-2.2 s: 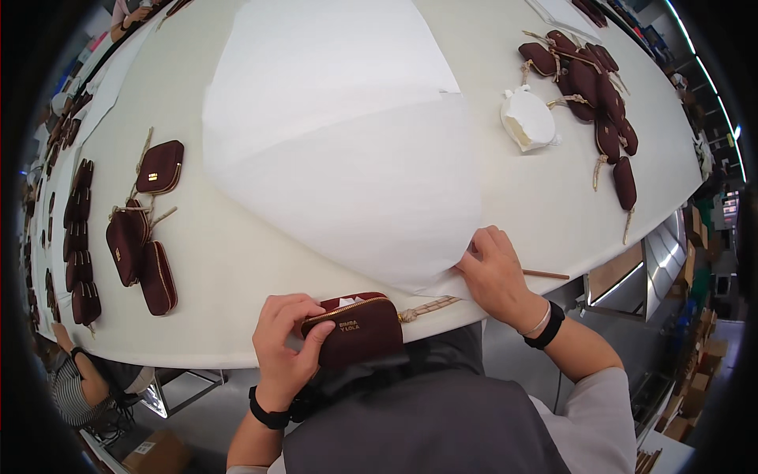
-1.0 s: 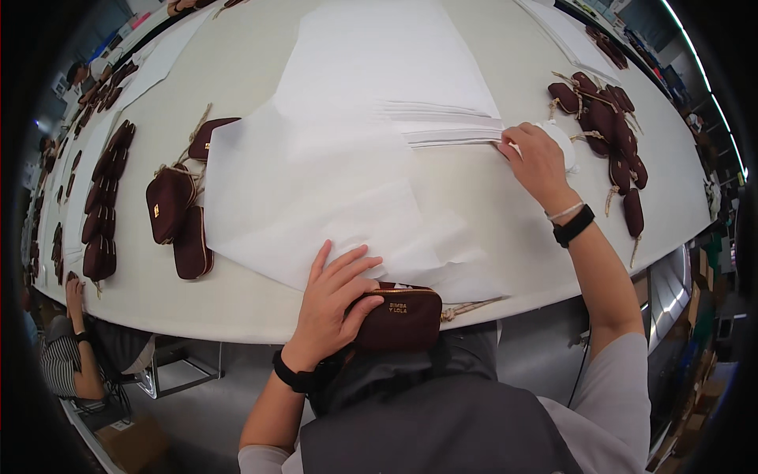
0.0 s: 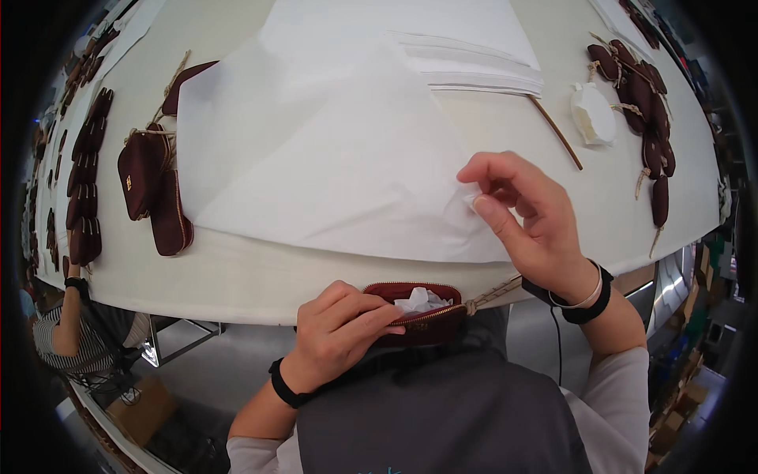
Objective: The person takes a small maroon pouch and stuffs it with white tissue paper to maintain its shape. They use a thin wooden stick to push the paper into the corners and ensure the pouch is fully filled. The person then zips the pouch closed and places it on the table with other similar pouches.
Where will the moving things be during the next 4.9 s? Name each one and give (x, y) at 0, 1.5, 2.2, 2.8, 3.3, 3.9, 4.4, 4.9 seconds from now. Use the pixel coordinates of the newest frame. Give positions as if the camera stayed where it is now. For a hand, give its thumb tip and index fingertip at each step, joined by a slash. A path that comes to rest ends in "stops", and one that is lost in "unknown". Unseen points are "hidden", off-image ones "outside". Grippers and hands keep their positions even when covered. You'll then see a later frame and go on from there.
maroon zip pouch: (415, 315) (409, 333) (404, 336) (403, 331) (392, 333) (422, 333) (441, 346) (457, 349)
white tissue paper sheet: (332, 160) (321, 189) (354, 182) (358, 170) (359, 180) (372, 178) (378, 165) (454, 203)
left hand: (397, 325)/(396, 309) (378, 331)/(381, 312) (382, 326)/(378, 315) (383, 311)/(379, 299) (374, 314)/(370, 300) (426, 348)/(429, 310) (441, 352)/(439, 331) (454, 337)/(461, 322)
right hand: (477, 207)/(461, 182) (418, 313)/(392, 299) (417, 361)/(445, 318) (393, 299)/(385, 286) (409, 363)/(386, 322) (493, 302)/(493, 282) (472, 320)/(460, 305) (484, 353)/(472, 352)

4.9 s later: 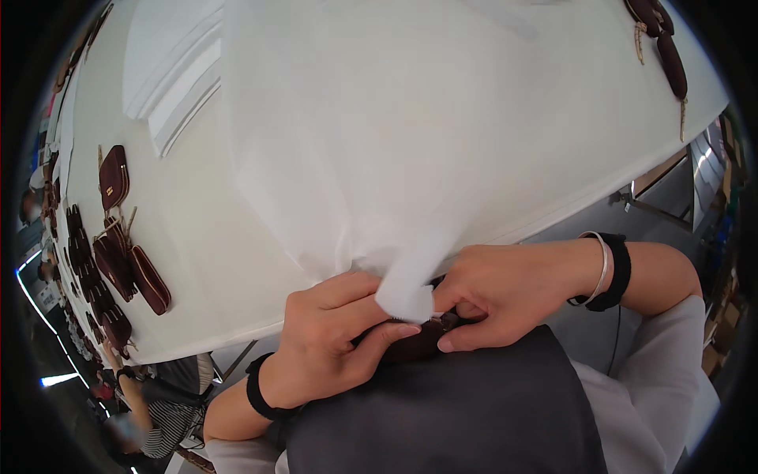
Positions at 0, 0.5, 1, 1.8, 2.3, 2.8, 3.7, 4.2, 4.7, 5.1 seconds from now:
maroon zip pouch: (415, 340) (400, 322) (384, 325) (368, 331) (379, 332) (381, 326) (394, 335) (379, 321) (388, 328) (393, 324)
white tissue paper sheet: (373, 148) (294, 145) (323, 147) (280, 173) (263, 203) (265, 173) (274, 205) (267, 161) (298, 170) (328, 152)
left hand: (411, 323)/(410, 308) (392, 325)/(392, 289) (389, 339)/(374, 302) (302, 307)/(269, 278) (336, 345)/(332, 299) (356, 340)/(331, 288) (346, 339)/(340, 330) (344, 326)/(326, 296) (356, 346)/(341, 314) (351, 329)/(343, 311)
right hand: (451, 340)/(442, 334) (387, 275)/(380, 240) (411, 266)/(400, 259) (413, 257)/(397, 252) (411, 272)/(402, 247) (416, 266)/(407, 258) (450, 324)/(439, 298) (425, 309)/(398, 255) (432, 323)/(428, 292) (430, 307)/(441, 296)

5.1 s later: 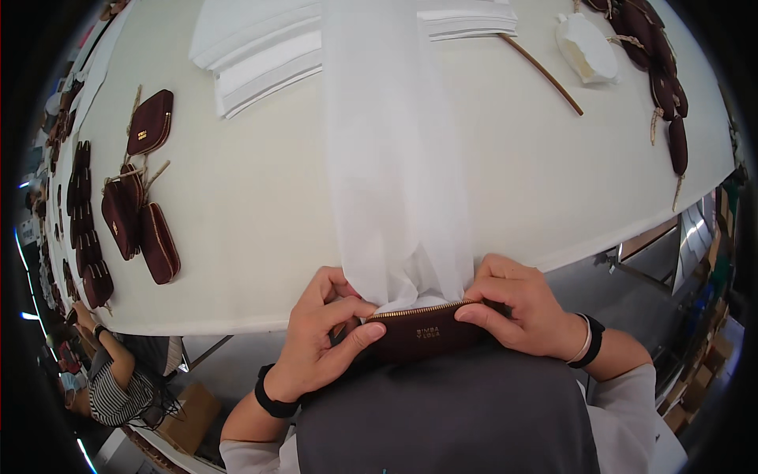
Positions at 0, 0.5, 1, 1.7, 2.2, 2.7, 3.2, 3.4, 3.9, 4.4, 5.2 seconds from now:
maroon zip pouch: (424, 331) (422, 331) (421, 331) (391, 353) (427, 346) (427, 328) (427, 332) (428, 327) (430, 339) (428, 335) (456, 320)
white tissue paper sheet: (397, 166) (399, 170) (452, 166) (538, 303) (490, 231) (477, 196) (451, 228) (435, 193) (422, 229) (466, 245) (452, 231)
left hand: (382, 331)/(377, 313) (383, 331)/(371, 272) (381, 331)/(377, 258) (391, 339)/(388, 317) (413, 362)/(403, 305) (398, 318)/(374, 279) (388, 314)/(362, 298) (386, 313)/(366, 292) (392, 342)/(407, 303) (399, 328)/(399, 311) (446, 320)/(438, 271)
right hand: (460, 319)/(469, 311) (465, 299)/(455, 248) (463, 293)/(460, 273) (471, 329)/(463, 298) (466, 337)/(472, 318) (461, 315)/(466, 290) (470, 321)/(472, 301) (465, 311)/(464, 269) (462, 340)/(457, 302) (464, 333)/(455, 297) (472, 271)/(477, 268)

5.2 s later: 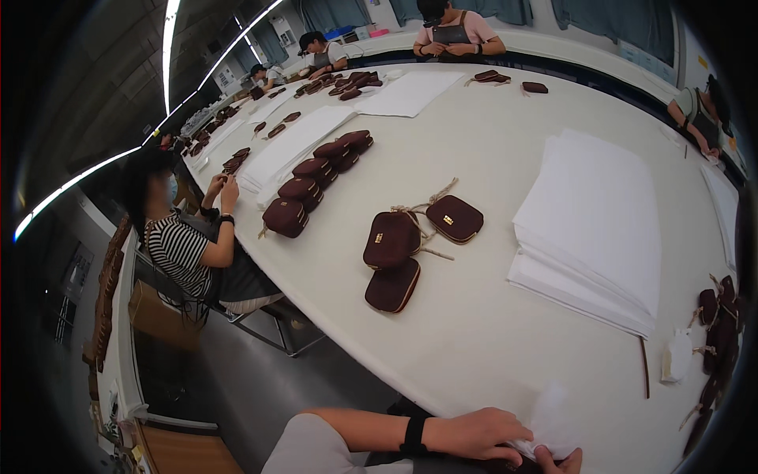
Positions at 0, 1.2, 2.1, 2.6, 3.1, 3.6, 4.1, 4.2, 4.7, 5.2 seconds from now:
maroon zip pouch: (519, 467) (504, 473) outside outside (506, 473) (506, 430) (500, 431) (501, 431) (494, 438) (495, 437)
white tissue paper sheet: (548, 424) (523, 453) (516, 463) (520, 462) (523, 458) (525, 421) hidden hidden hidden hidden
left hand: (516, 463)/(531, 438) (487, 470)/(518, 452) (496, 472)/(530, 451) (496, 473)/(518, 455) (508, 460)/(517, 451) (524, 409)/(523, 409) (518, 411)/(515, 412) (518, 413)/(515, 413) (514, 417)/(511, 415) (514, 420)/(510, 419)
right hand: (535, 454)/(535, 456) (522, 472)/(533, 451) (527, 470)/(531, 462) (526, 466)/(527, 457) (523, 469)/(531, 454) (528, 429)/(535, 414) (518, 429)/(521, 422) (519, 432)/(521, 428) (511, 435)/(517, 435) (495, 458)/(510, 447)

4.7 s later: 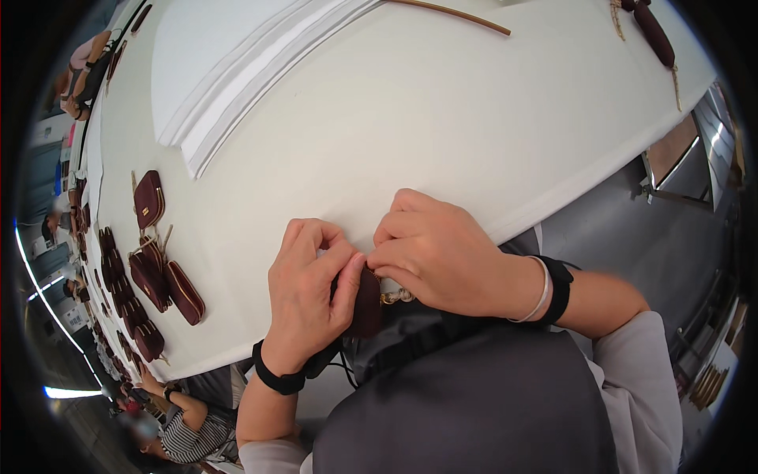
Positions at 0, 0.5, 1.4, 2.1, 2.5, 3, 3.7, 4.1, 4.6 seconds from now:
maroon zip pouch: (365, 303) (363, 303) (349, 307) (366, 311) (370, 304) (343, 301) (342, 316) (347, 336) (387, 364)
white tissue paper sheet: hidden hidden (326, 275) (368, 291) (354, 288) (335, 284) (339, 304) (340, 315) (376, 346)
left hand: (356, 258)/(351, 260) (358, 262)/(353, 267) (349, 289)/(336, 281) (359, 310)/(348, 286) (356, 306)/(354, 297) (347, 314)/(318, 280) (345, 315)/(326, 299) (352, 351)/(324, 319) (405, 382)/(378, 349)
right hand: (385, 272)/(390, 266) (403, 311)/(396, 290) (404, 288)/(415, 285) (414, 292)/(421, 286) (404, 276)/(399, 269) (396, 269)/(373, 252) (354, 285)/(345, 277) (383, 309)/(354, 302) (428, 346)/(409, 338)

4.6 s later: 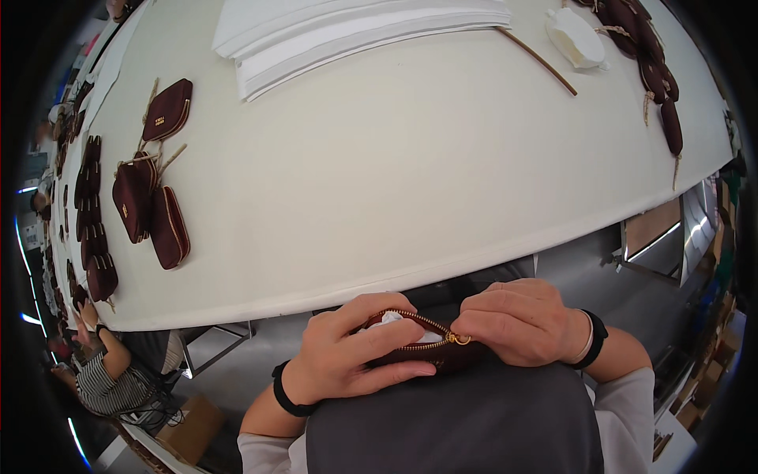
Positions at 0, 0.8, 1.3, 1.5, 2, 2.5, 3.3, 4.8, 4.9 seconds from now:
maroon zip pouch: (420, 347) (444, 348) (444, 348) (412, 346) (419, 347) (426, 356) (432, 357) (383, 257) (367, 235)
white tissue paper sheet: (409, 327) (429, 333) (429, 336) (396, 330) (414, 331) (426, 337) (445, 347) hidden hidden
left hand: (428, 371)/(417, 329) (443, 376)/(421, 328) (448, 368)/(424, 334) (437, 381)/(396, 308) (423, 379)/(412, 331) (439, 371)/(429, 344) (451, 388)/(427, 348) (335, 217)/(369, 198) (297, 193)/(338, 173)
right hand: (466, 331)/(457, 318) (475, 327)/(473, 312) (463, 323)/(457, 312) (455, 324)/(452, 314) (453, 338)/(444, 320) (467, 342)/(458, 339) (479, 354)/(479, 342) (484, 219)/(474, 178) (495, 224)/(486, 191)

